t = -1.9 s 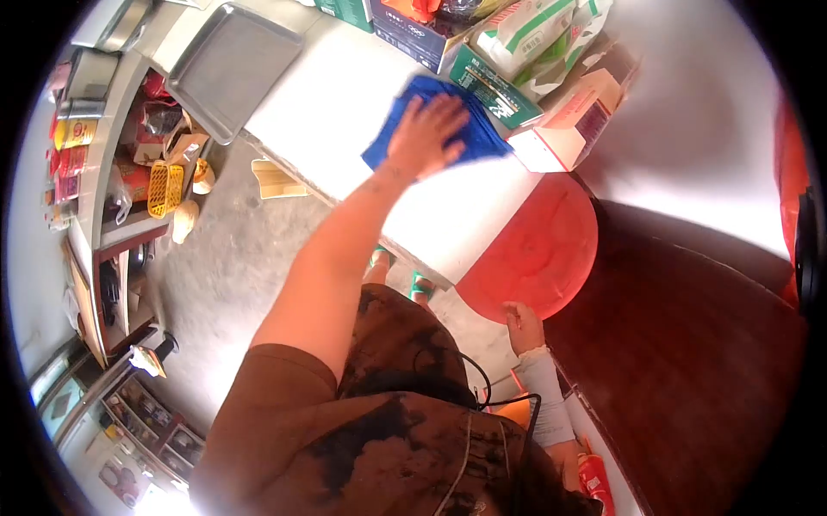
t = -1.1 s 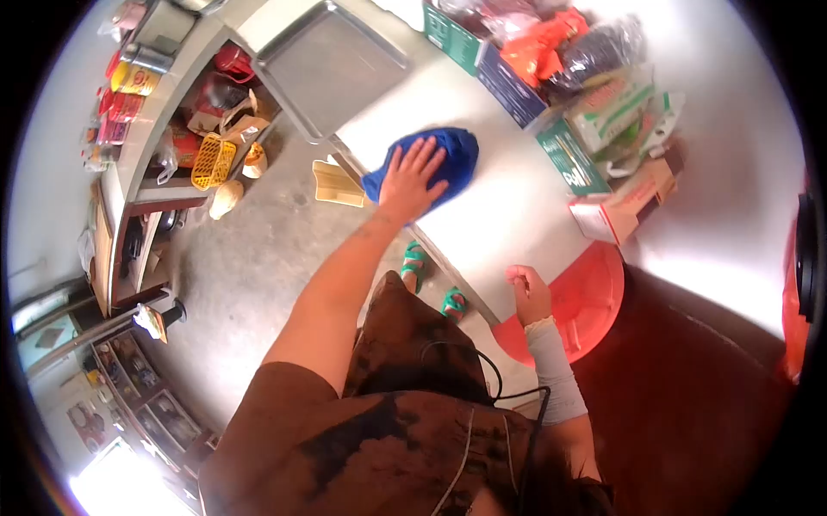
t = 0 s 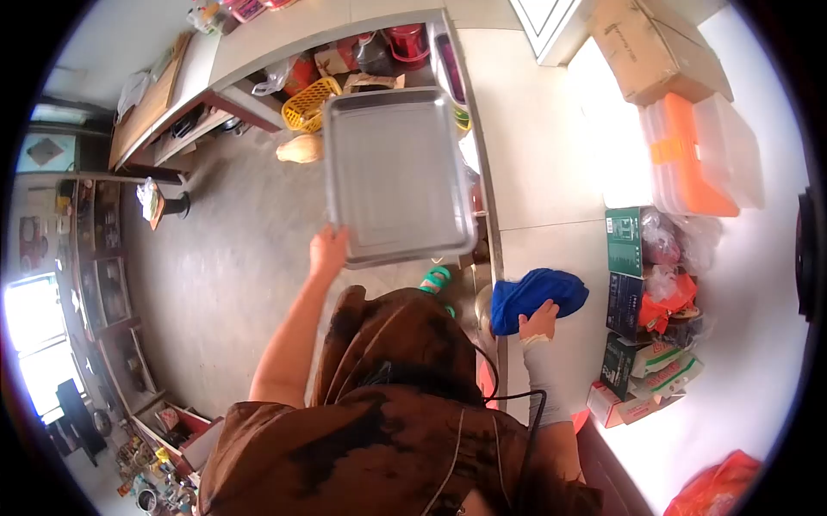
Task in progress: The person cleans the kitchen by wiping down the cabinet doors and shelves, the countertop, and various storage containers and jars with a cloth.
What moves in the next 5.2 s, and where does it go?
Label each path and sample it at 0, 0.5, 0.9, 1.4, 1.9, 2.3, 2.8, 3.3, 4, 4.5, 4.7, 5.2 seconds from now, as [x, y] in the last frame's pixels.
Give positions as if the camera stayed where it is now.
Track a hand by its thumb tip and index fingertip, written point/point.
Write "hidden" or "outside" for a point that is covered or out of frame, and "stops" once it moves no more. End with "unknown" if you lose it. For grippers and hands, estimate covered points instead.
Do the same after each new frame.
blue cloth: [536, 298] [539, 308] [546, 263] [553, 165] [560, 158] [564, 75] [503, 230] [535, 90] [553, 202] [578, 283] [547, 385] [526, 355]
metal baking tray: [397, 174] [413, 119] [440, 96] [435, 66] stops
left hand: [347, 224]/[340, 232] [360, 123]/[352, 125] [415, 66]/[410, 65] [472, 84]/[483, 71] [555, 145]/[563, 145] [565, 87]/[573, 77] [484, 220]/[496, 228] [542, 114]/[557, 99] [542, 204]/[562, 209] [576, 307]/[593, 303] [534, 400]/[548, 409] [509, 363]/[525, 373]
right hand: [521, 312]/[551, 295] [523, 315]/[554, 302] [544, 250]/[564, 247] [526, 198]/[546, 182] [502, 277]/[507, 267] [491, 250]/[495, 245] [475, 279]/[481, 273] [531, 260]/[553, 271] [502, 333]/[513, 348] [472, 381]/[487, 387] [430, 397]/[444, 400] [432, 398]/[444, 397]

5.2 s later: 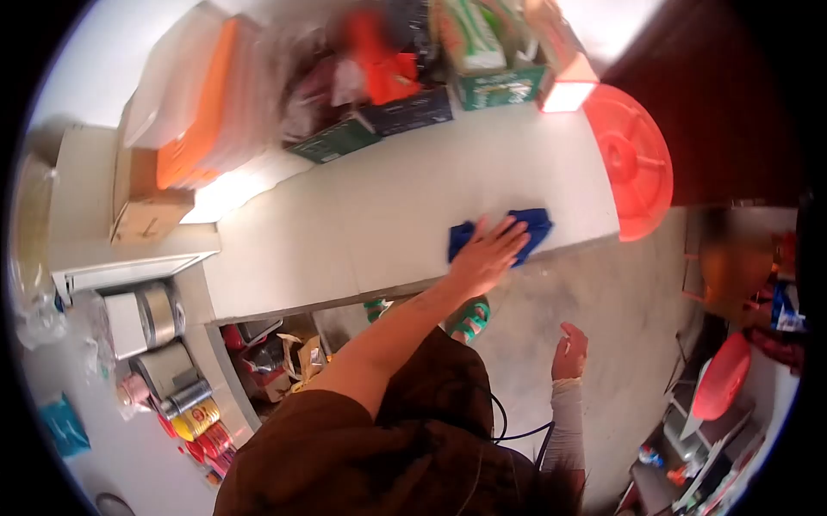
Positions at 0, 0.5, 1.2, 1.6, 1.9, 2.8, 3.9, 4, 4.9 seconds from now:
blue cloth: [499, 236] [242, 280] [190, 318] [219, 393] [300, 483] [246, 453] [189, 451] [192, 452] [224, 478]
red ribbed plastic jar: [209, 440] [209, 440] [209, 440] [209, 440] [209, 440] [209, 440] [206, 445] [206, 450] [226, 475]
left hand: [510, 259]/[524, 233] [254, 281]/[244, 265] [196, 324]/[188, 317] [228, 396]/[218, 394] [299, 476]/[298, 474] [257, 456]/[252, 454] [206, 451]/[209, 447] [209, 457]/[210, 453] [231, 478]/[231, 473]
right hand: [564, 337]/[565, 323] [410, 279]/[400, 266] [241, 297]/[237, 294] [239, 311]/[237, 311] [244, 333]/[242, 335] [256, 441]/[255, 440] [186, 453]/[187, 447] [189, 454]/[189, 448] [221, 471]/[217, 476]

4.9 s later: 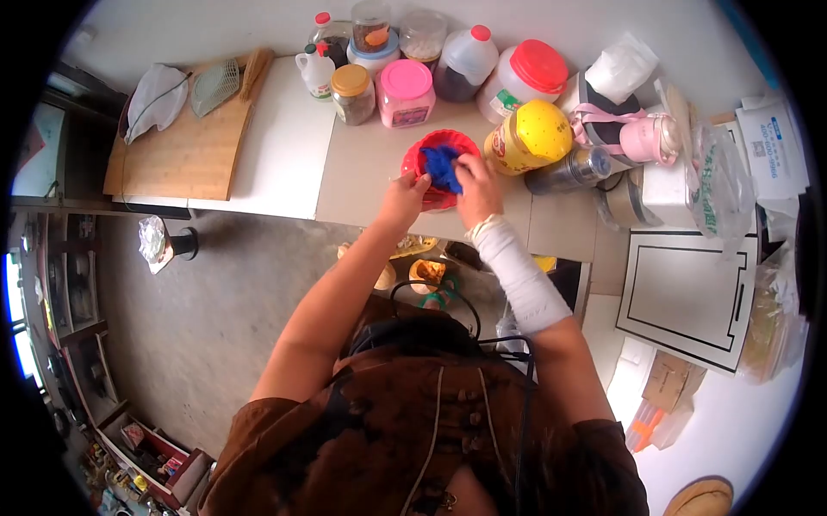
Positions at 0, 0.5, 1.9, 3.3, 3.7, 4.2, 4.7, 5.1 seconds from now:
blue cloth: [441, 166] [433, 179] [424, 161] [439, 169] [416, 172] [393, 146] [377, 148] [406, 155]
red ribbed plastic jar: [439, 170] [448, 163] [424, 176] [418, 176] [418, 177] [408, 175] stops
left hand: [427, 172]/[434, 175] [428, 166]/[426, 158] [410, 170]/[413, 168] [428, 173]/[438, 163] [402, 180]/[402, 176] [383, 155]/[389, 142] [384, 119]/[383, 113] [430, 174]/[432, 167]
right hand: [465, 186]/[456, 162] [446, 192]/[443, 169] [441, 161]/[454, 153] [440, 163]/[448, 151] [433, 162]/[446, 153] [418, 162]/[431, 140] [426, 166]/[438, 149] [443, 161]/[437, 152]

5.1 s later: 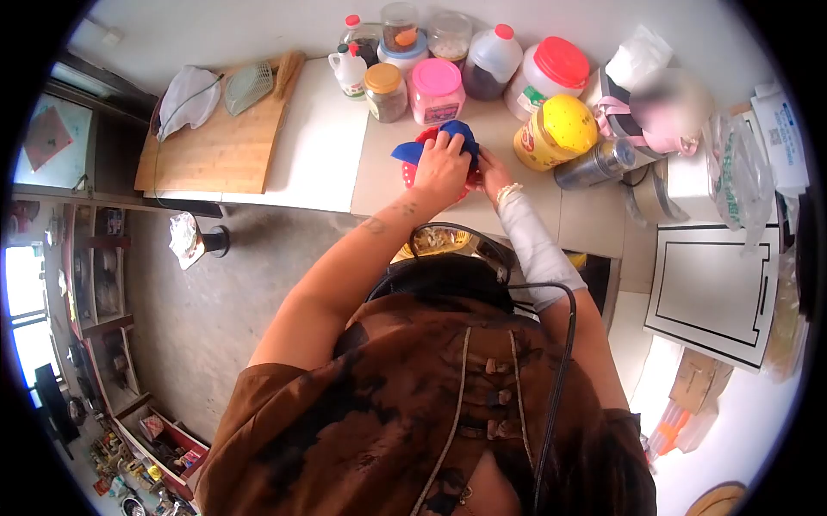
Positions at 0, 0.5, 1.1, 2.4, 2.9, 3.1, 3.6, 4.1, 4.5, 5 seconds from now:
blue cloth: [439, 146] [451, 150] [430, 146] [412, 162] [417, 166] [430, 167] [434, 172] [402, 168] [419, 234] [420, 187]
left hand: [463, 164]/[465, 157] [442, 141]/[442, 136] [458, 177]/[453, 168] [450, 183]/[447, 179] [429, 192]/[439, 184] [432, 183]/[440, 174] [428, 186]/[437, 185] [441, 185]/[448, 180] [422, 198]/[436, 195] [415, 189]/[422, 184]
right hand: [474, 153]/[468, 146] [471, 149]/[466, 138] [471, 148]/[468, 137] [464, 150]/[463, 140] [464, 151]/[466, 141] [464, 152]/[465, 143] [463, 153]/[464, 148] [461, 154]/[464, 149] stops

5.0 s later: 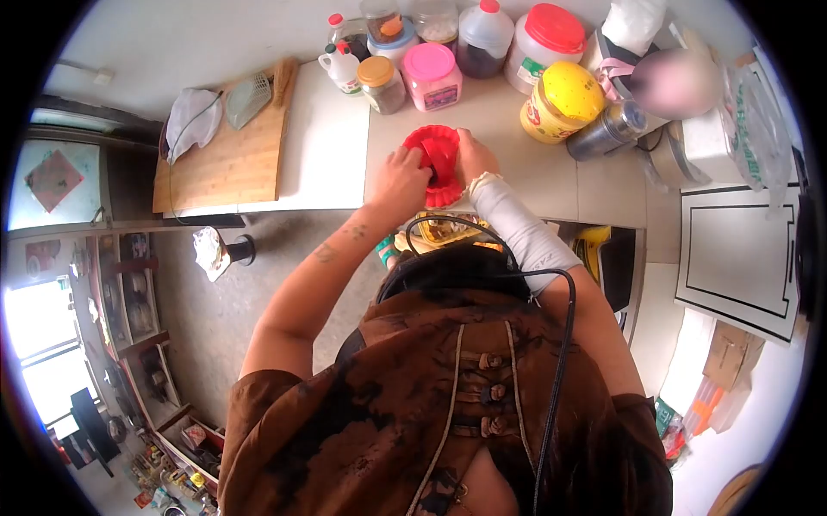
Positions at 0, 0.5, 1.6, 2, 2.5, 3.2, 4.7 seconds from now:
blue cloth: [423, 175] [415, 196] [421, 196] [407, 161] [421, 120] [389, 164] [382, 155]
left hand: [417, 178]/[425, 172] [411, 180]/[426, 175] [420, 179]/[428, 172] [414, 144]/[424, 135] [412, 136]/[419, 127] [440, 178]/[441, 173] [371, 158]/[371, 158]
right hand: [457, 140]/[457, 131] [456, 142]/[453, 131] [450, 143]/[451, 132] [452, 140]/[450, 129] [451, 137]/[449, 130] [440, 135]/[437, 130] [442, 150]/[451, 140]

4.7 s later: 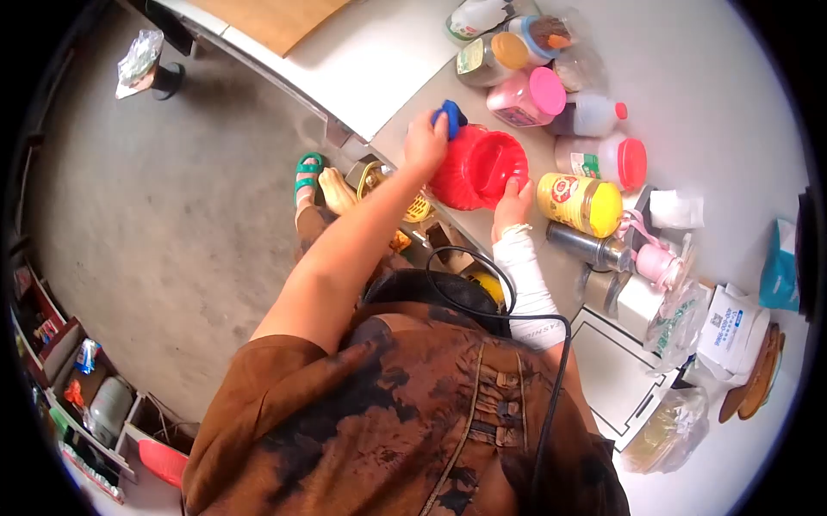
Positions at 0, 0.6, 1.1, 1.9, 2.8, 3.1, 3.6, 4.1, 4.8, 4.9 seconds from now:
blue cloth: [448, 120] [421, 142] [436, 119] [456, 114] [430, 144] [452, 135] [453, 119] [442, 116] [447, 117] [453, 104]
red ribbed plastic jar: [473, 168] [469, 170] [475, 154] [472, 145] [475, 139] [478, 140] [481, 145] [481, 145] [480, 137] [478, 139]
left hand: [440, 114]/[433, 110] [424, 152]/[417, 140] [457, 133]/[445, 114] [466, 117]/[458, 99] [448, 144]/[443, 127] [471, 122]/[443, 103] [491, 120]/[469, 110] [491, 113]/[469, 109] [468, 112]/[459, 96] [467, 98]/[464, 101]
right hand: [513, 174]/[517, 169] [499, 191]/[493, 167] [485, 166]/[494, 145] [484, 140]/[497, 130] [489, 132]/[502, 127] [491, 132]/[505, 126] [493, 133]/[506, 127] [494, 131]/[506, 127] [504, 130]/[515, 119] [509, 118]/[517, 103]

